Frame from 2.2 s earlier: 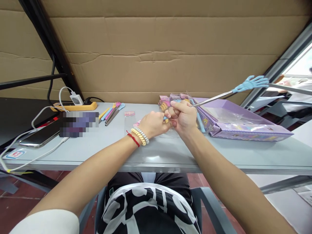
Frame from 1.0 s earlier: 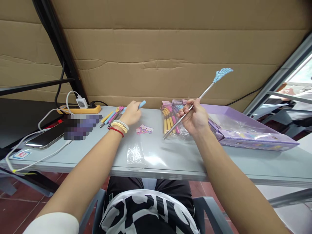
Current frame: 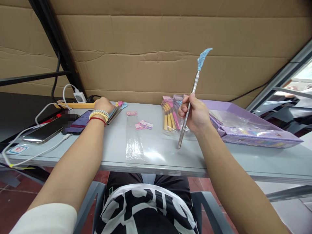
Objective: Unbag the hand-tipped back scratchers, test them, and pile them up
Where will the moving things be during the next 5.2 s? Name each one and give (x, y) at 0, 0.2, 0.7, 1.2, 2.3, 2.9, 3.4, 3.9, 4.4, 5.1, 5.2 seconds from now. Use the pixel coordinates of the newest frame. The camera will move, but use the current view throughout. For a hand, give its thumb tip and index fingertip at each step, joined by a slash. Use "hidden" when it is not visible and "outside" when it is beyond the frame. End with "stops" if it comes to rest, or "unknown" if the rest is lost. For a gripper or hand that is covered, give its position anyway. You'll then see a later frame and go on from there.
blue hand-tipped telescopic back scratcher: (193, 97) (195, 90) (172, 96) (162, 108) (107, 104) (110, 109) stops
blue handle sleeve: (116, 110) (110, 113) stops
clear plastic sleeve bag: (134, 138) (134, 138) (134, 138) (134, 138) (134, 138) (134, 138) (134, 138) (133, 138) (132, 145) (143, 167) (143, 168)
small pink paper label: (132, 113) (132, 113) (132, 113) (132, 113) (132, 113) (132, 113) (132, 113) (133, 114) (132, 116) (160, 123) (159, 124)
left hand: (118, 107)/(113, 107) (143, 101)/(141, 107) (149, 108)/(136, 113) (161, 113)/(152, 118) (108, 105)/(104, 106) (111, 107)/(105, 109) (144, 121)/(146, 117) (133, 116)/(128, 115) (130, 119)/(129, 115) (162, 117)/(160, 121) (163, 119)/(161, 120)
right hand: (195, 87)/(186, 102) (192, 89)/(184, 102) (219, 87)/(210, 97) (175, 101)/(175, 105) (166, 111)/(167, 108) (164, 114)/(165, 114) (163, 118)/(165, 119) (163, 119)/(165, 120) (163, 120)/(164, 120) stops

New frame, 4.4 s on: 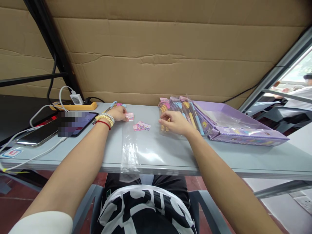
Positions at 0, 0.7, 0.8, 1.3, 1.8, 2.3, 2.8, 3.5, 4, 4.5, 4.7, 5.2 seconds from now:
clear plastic sleeve bag: (130, 146) (142, 166) (141, 166) (141, 166) (136, 163) (151, 164) (157, 166) (176, 157) (178, 157) (166, 164) (167, 163) (156, 102)
small pink paper label: (129, 117) (156, 124) (156, 124) (159, 124) (159, 123) (160, 122) (158, 122) (142, 112) (139, 125) stops
left hand: (127, 121)/(126, 116) (159, 118)/(157, 122) (159, 120)/(157, 122) (159, 122)/(160, 116) (161, 121)/(161, 114) (158, 128)/(162, 118) (160, 120)/(156, 123) (144, 114)/(140, 113) (148, 118)/(143, 115) (160, 123)/(153, 126) (158, 119)/(153, 123) (122, 88)/(120, 90)
right hand: (160, 121)/(161, 121) (158, 123)/(159, 121) (158, 122)/(160, 122) (165, 110)/(163, 112) (159, 120)/(162, 122) (161, 117)/(165, 121) (158, 120)/(162, 110) (167, 117)/(169, 118) (162, 118)/(164, 121) (159, 119)/(164, 124) (159, 117)/(164, 122) (172, 116)/(174, 116)

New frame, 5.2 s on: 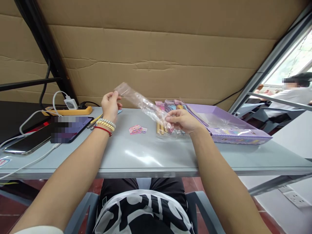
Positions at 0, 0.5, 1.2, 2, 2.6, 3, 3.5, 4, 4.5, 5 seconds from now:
pink hand-tipped telescopic back scratcher: hidden (165, 117) (165, 117) (165, 117) (164, 116) (141, 112) (132, 108) (133, 108) (139, 107) (168, 102)
pink handle sleeve: hidden (166, 123) (166, 123) (166, 123) (163, 120) (147, 120) (144, 114) (144, 113) (153, 111) (180, 105)
clear plastic sleeve bag: hidden (165, 117) (165, 117) (165, 117) (164, 115) (137, 109) (128, 105) (129, 105) (135, 106) (135, 102)
left hand: (117, 93)/(116, 95) (130, 101)/(129, 102) (135, 107)/(134, 107) (135, 121)/(137, 122) (137, 123)/(136, 123) (155, 114)/(151, 124) (141, 105)/(140, 111) (143, 106)/(141, 112) (134, 97)/(136, 106) (107, 99)/(111, 101)

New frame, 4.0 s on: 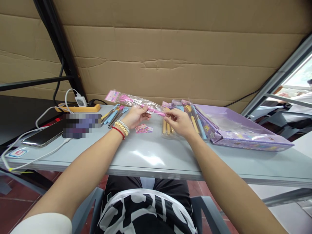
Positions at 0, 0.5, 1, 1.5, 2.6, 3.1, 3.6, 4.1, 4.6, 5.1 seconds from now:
pink hand-tipped telescopic back scratcher: (141, 107) (148, 106) (177, 102) (182, 86) (145, 96) (164, 116) (168, 114) (183, 106) (199, 102) (206, 104)
pink handle sleeve: (156, 112) (165, 111) (192, 105) (189, 98) hidden hidden hidden hidden hidden (170, 125)
clear plastic sleeve bag: (138, 104) (144, 105) (143, 100) (146, 116) (150, 140) stops
left hand: (151, 105)/(148, 111) (142, 96)/(143, 105) (115, 97)/(118, 100) (130, 104)/(125, 108) (151, 100)/(148, 107) (167, 123)/(166, 124) (164, 120)/(160, 124) (162, 119)/(161, 123) (169, 122)/(166, 125) (177, 129)/(172, 131)
right hand: (165, 117)/(163, 115) (168, 112)/(167, 114) (200, 103)/(201, 106) (191, 102)/(194, 101) (167, 112)/(167, 114) (163, 117)/(160, 116) (170, 106)/(171, 112) (187, 98)/(185, 104) (170, 110)/(180, 117) (172, 109)/(187, 117)

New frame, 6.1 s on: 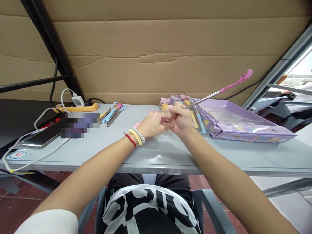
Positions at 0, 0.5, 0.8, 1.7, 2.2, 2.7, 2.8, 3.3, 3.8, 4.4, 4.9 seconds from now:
pink hand-tipped telescopic back scratcher: (207, 98) (219, 101) (240, 102) (227, 88) (187, 102) (198, 102) (197, 101) (171, 109) (152, 109) (117, 107) (116, 108)
pink handle sleeve: (162, 120) (160, 118) (148, 113) (111, 107) (107, 116) stops
left hand: (172, 125)/(165, 127) (173, 124)/(157, 125) (154, 117)/(144, 119) (113, 109)/(109, 109) (161, 115)/(159, 120) (164, 116)/(160, 110) (163, 117)/(160, 117) (153, 116)/(142, 122) (145, 112)/(144, 114) (121, 112)/(116, 110) (119, 113)/(114, 111)
right hand: (169, 108)/(182, 115) (185, 99)/(194, 111) (221, 92)/(218, 108) (196, 96)/(202, 108) (187, 91)/(178, 109) (196, 91)/(178, 107) (192, 90)/(174, 106) (203, 91)/(200, 97) (169, 101)/(171, 100) (161, 110)/(161, 109) (158, 114)/(158, 115)

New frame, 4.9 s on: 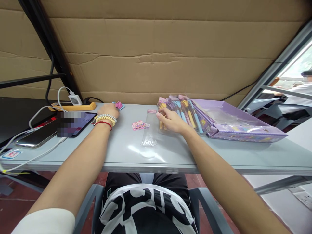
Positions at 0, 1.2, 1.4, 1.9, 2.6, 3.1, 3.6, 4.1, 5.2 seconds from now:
clear plastic sleeve bag: (150, 128) (150, 128) (150, 128) (151, 131) (148, 130) (171, 155) (149, 165) (128, 155) (157, 151)
left hand: (117, 112)/(112, 110) (138, 128)/(134, 126) (140, 126)/(137, 125) (159, 133)/(154, 122) (161, 116)/(160, 109) (161, 113)/(157, 112) (157, 123)/(157, 104) (151, 126)/(156, 113) (157, 115)/(154, 109)
right hand: (157, 114)/(156, 115) (156, 121)/(159, 122) (155, 124)/(157, 122) (157, 123)/(158, 122) (170, 99)/(169, 104) (157, 121)/(157, 109) (160, 116)/(162, 118) (158, 118)/(161, 120) (156, 111)/(152, 112)

